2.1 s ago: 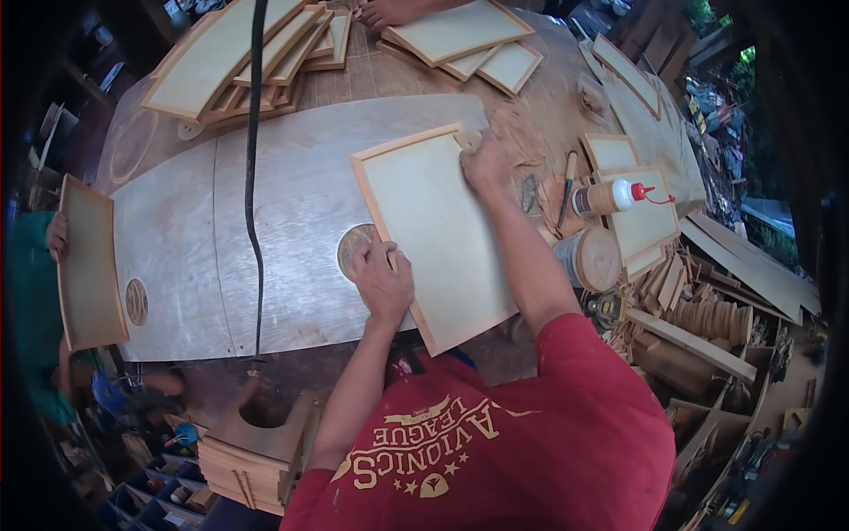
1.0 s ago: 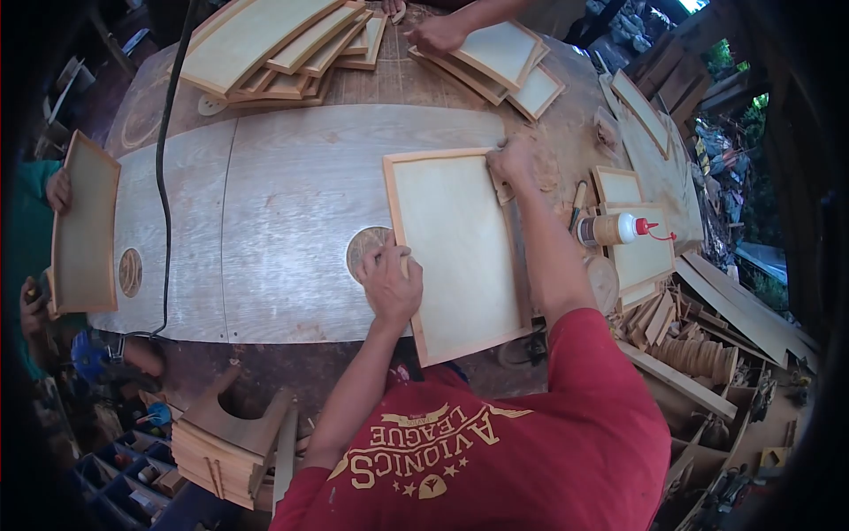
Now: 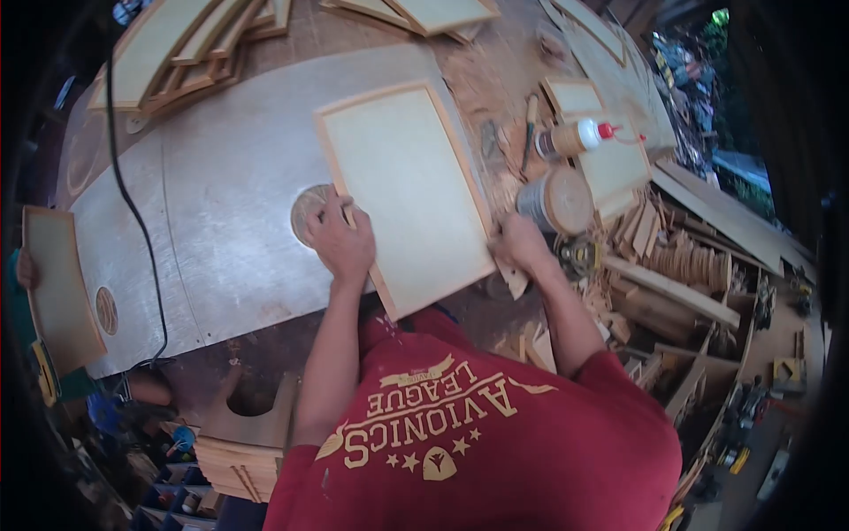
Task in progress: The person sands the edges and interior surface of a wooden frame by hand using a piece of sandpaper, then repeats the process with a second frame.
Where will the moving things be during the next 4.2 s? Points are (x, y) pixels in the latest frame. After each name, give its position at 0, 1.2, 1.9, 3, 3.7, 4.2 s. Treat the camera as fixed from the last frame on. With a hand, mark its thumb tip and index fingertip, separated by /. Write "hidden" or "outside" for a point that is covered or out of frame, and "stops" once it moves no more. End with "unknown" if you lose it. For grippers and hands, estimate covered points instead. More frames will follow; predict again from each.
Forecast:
folded sandpaper disc with holes: (511, 272) (486, 199) (497, 264) (430, 290) hidden hidden
left hand: (356, 213)/(333, 187) (357, 212)/(343, 192) (359, 214)/(338, 196) (356, 216)/(345, 203) stops
right hand: (499, 245)/(502, 240) (480, 165)/(482, 161) (503, 272)/(497, 266) (442, 295)/(434, 292) (438, 301)/(432, 293) (432, 302)/(431, 298)

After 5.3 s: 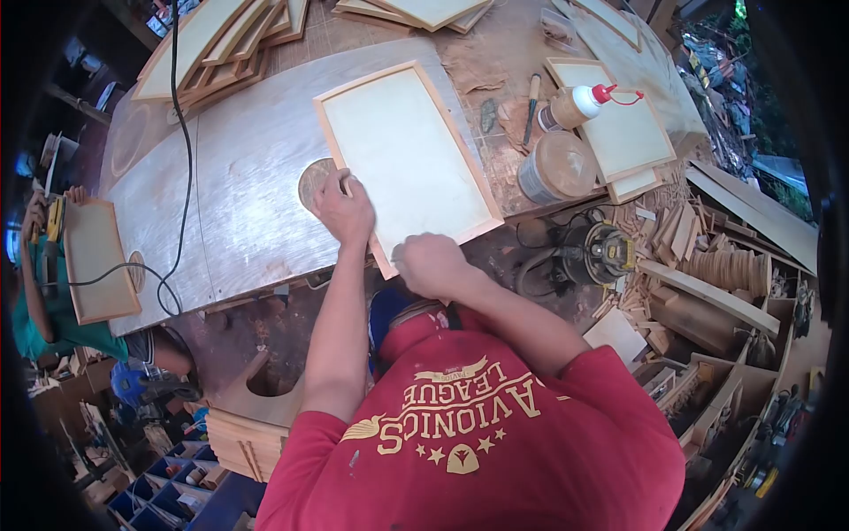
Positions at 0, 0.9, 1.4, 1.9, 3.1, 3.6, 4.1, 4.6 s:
wooden frame with pale panel: (407, 163) (378, 149) (384, 143) (386, 143) (387, 138) (381, 141) stops
folded sandpaper disc with holes: hidden (373, 228) (365, 213) (363, 209) (366, 207) (373, 211) (368, 214) (359, 171)
left hand: (353, 180)/(348, 174) (362, 264)/(346, 209) (379, 271)/(348, 210) (373, 257)/(350, 209) stops
right hand: (406, 266)/(408, 263) (371, 240)/(378, 231) (364, 225)/(373, 222) (360, 228)/(369, 220) (364, 221)/(373, 222) (376, 232)/(385, 237) (369, 229)/(383, 237) (360, 186)/(370, 190)

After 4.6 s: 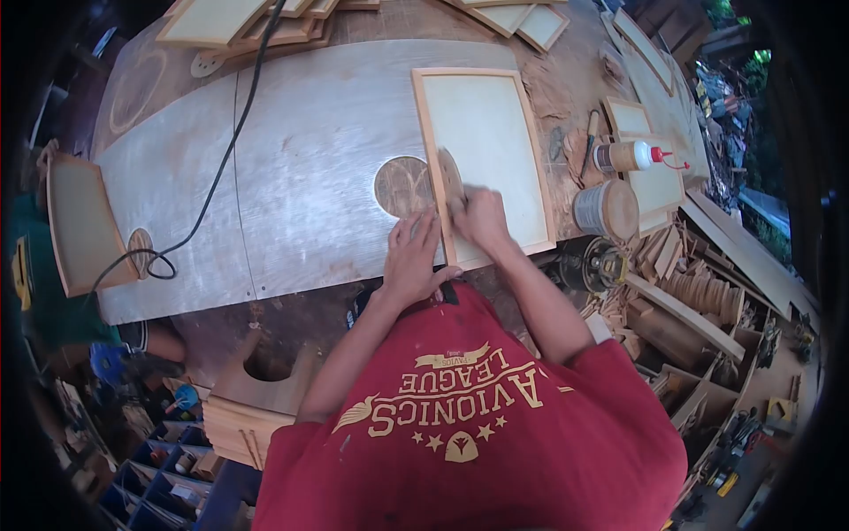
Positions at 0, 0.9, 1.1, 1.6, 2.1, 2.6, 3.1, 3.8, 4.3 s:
wooden frame with pale panel: (483, 163) (515, 157) (515, 157) (491, 162) stops
folded sandpaper disc with holes: (451, 182) (479, 241) (483, 241) (446, 172) (432, 93) (435, 98) (432, 100) (445, 170) (450, 178)
left hand: (457, 272)/(437, 216) (457, 216)/(467, 217) (455, 216)/(463, 213) (447, 208)/(435, 174) (448, 209)/(434, 179) (448, 207)/(434, 181) (447, 207)/(439, 189) (446, 207)/(438, 194) (446, 208)/(439, 200)
right hand: (452, 198)/(458, 203) (490, 228)/(473, 231) (496, 227)/(473, 233) (442, 178)/(448, 175) (428, 98)/(431, 96) (434, 98)/(430, 98) (427, 91)/(430, 96) (444, 167)/(447, 173) (448, 176)/(441, 174)

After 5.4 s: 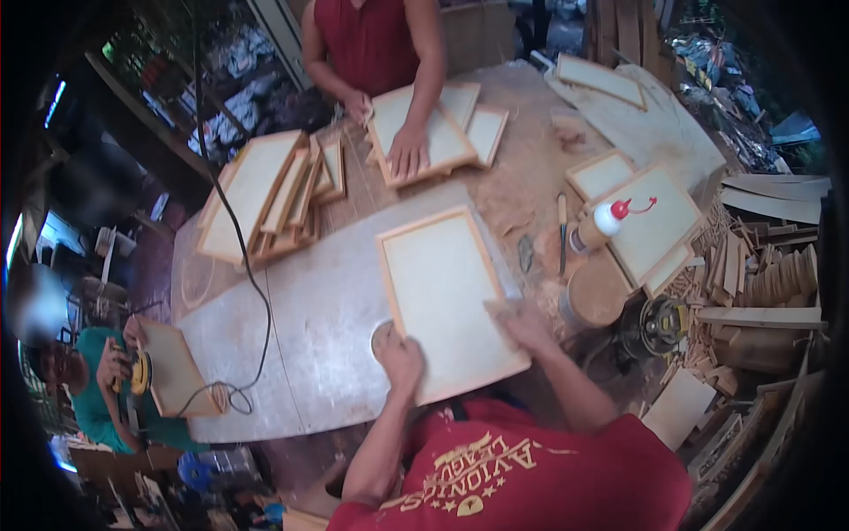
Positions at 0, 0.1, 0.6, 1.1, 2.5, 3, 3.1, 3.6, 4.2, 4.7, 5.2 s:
wooden frame with pale panel: (448, 303) (438, 307) (370, 335) (433, 310) (425, 318) stops
folded sandpaper disc with holes: (504, 320) (491, 334) (510, 322) (475, 400) (504, 337) (499, 342) (502, 336) (454, 372) hidden hidden hidden
left hand: (412, 334)/(401, 322) (389, 327)/(382, 322) (332, 295)/(327, 286) (451, 270)/(445, 260) (446, 402)/(408, 380) (446, 397)/(407, 376) (446, 398)/(408, 377) (447, 398)/(409, 376) (441, 401)/(408, 376) (445, 400)/(409, 377) (448, 398)/(409, 377)
right hand: (498, 315)/(498, 309) (487, 324)/(481, 317) (502, 326)/(498, 306) (491, 394)/(487, 377) (511, 357)/(514, 353) (508, 358)/(511, 354) (509, 357)/(511, 352) (462, 392)/(465, 387) (437, 408)/(435, 403) (443, 408)/(443, 402) (511, 358)/(513, 352)

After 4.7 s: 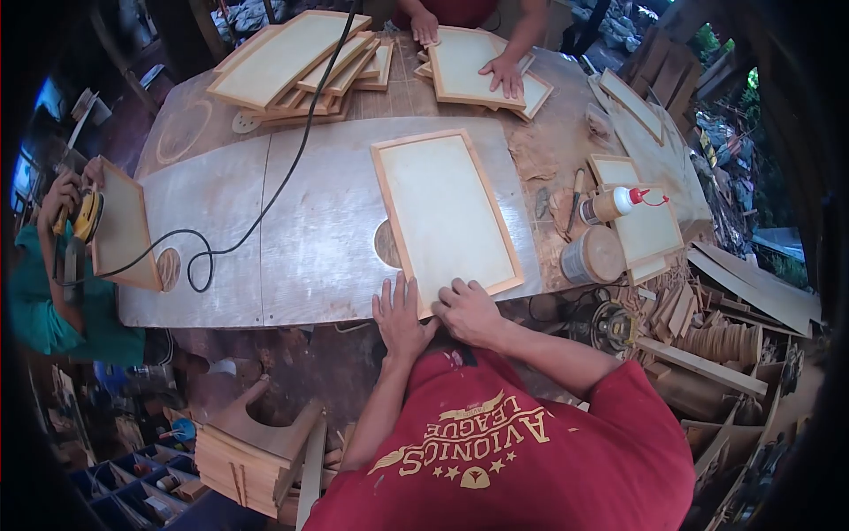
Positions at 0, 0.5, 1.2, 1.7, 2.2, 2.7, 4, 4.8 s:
wooden frame with pale panel: (444, 219) (445, 219) (443, 219) (444, 221) (441, 221) (443, 219) (451, 220) (484, 93)
folded sandpaper disc with holes: hidden hidden hidden hidden hidden hidden (518, 300) (603, 364)
left hand: (439, 315)/(411, 279) (445, 314)/(412, 279) (445, 313)/(412, 281) (444, 312)/(412, 280) (445, 312)/(412, 279) (443, 314)/(411, 280) (448, 311)/(409, 276) (452, 283)/(458, 263)
right hand: (446, 318)/(446, 312) (517, 287)/(519, 283) (513, 288)/(508, 282) (520, 286)/(515, 280) (496, 296)/(492, 290) (445, 313)/(438, 308) (510, 277)/(507, 275) (613, 333)/(606, 330)

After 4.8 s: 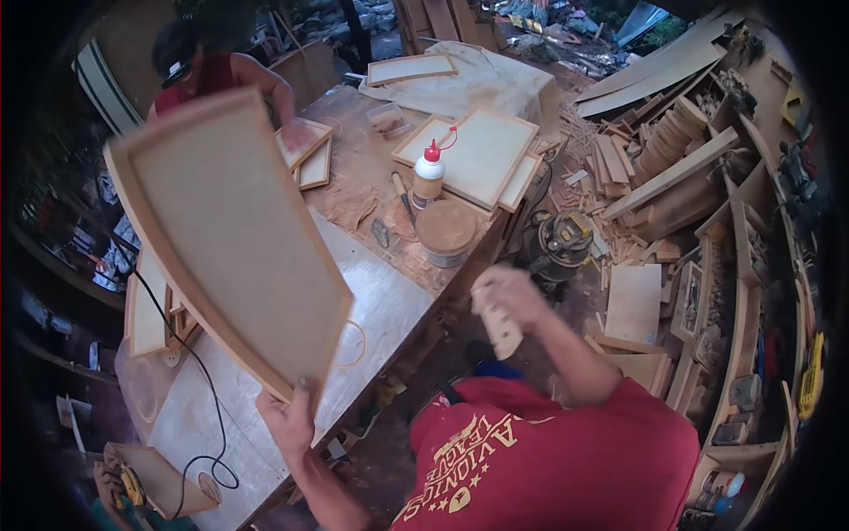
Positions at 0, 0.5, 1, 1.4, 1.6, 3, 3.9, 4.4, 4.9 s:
wooden frame with pale panel: (232, 239) (514, 166) (501, 140) (478, 153) stops
folded sandpaper disc with holes: (499, 323) (627, 216) (569, 205) (541, 198) (542, 207) (543, 245) (408, 348) (430, 369) (455, 320)
left hand: (301, 383)/(295, 368) (459, 165)/(481, 143) (446, 153)/(443, 128) (403, 383)/(391, 380) (454, 433)/(444, 433) (430, 408)/(422, 409) (388, 352)/(389, 349) (402, 374)/(404, 374) (385, 455)/(377, 449)
right hand: (481, 293)/(475, 295) (622, 181)/(602, 186) (556, 172)/(545, 174) (524, 169)/(519, 176) (524, 177)/(520, 187) (534, 220)/(538, 232) (398, 346)/(398, 341) (444, 375)/(445, 383) (468, 326)/(466, 325)

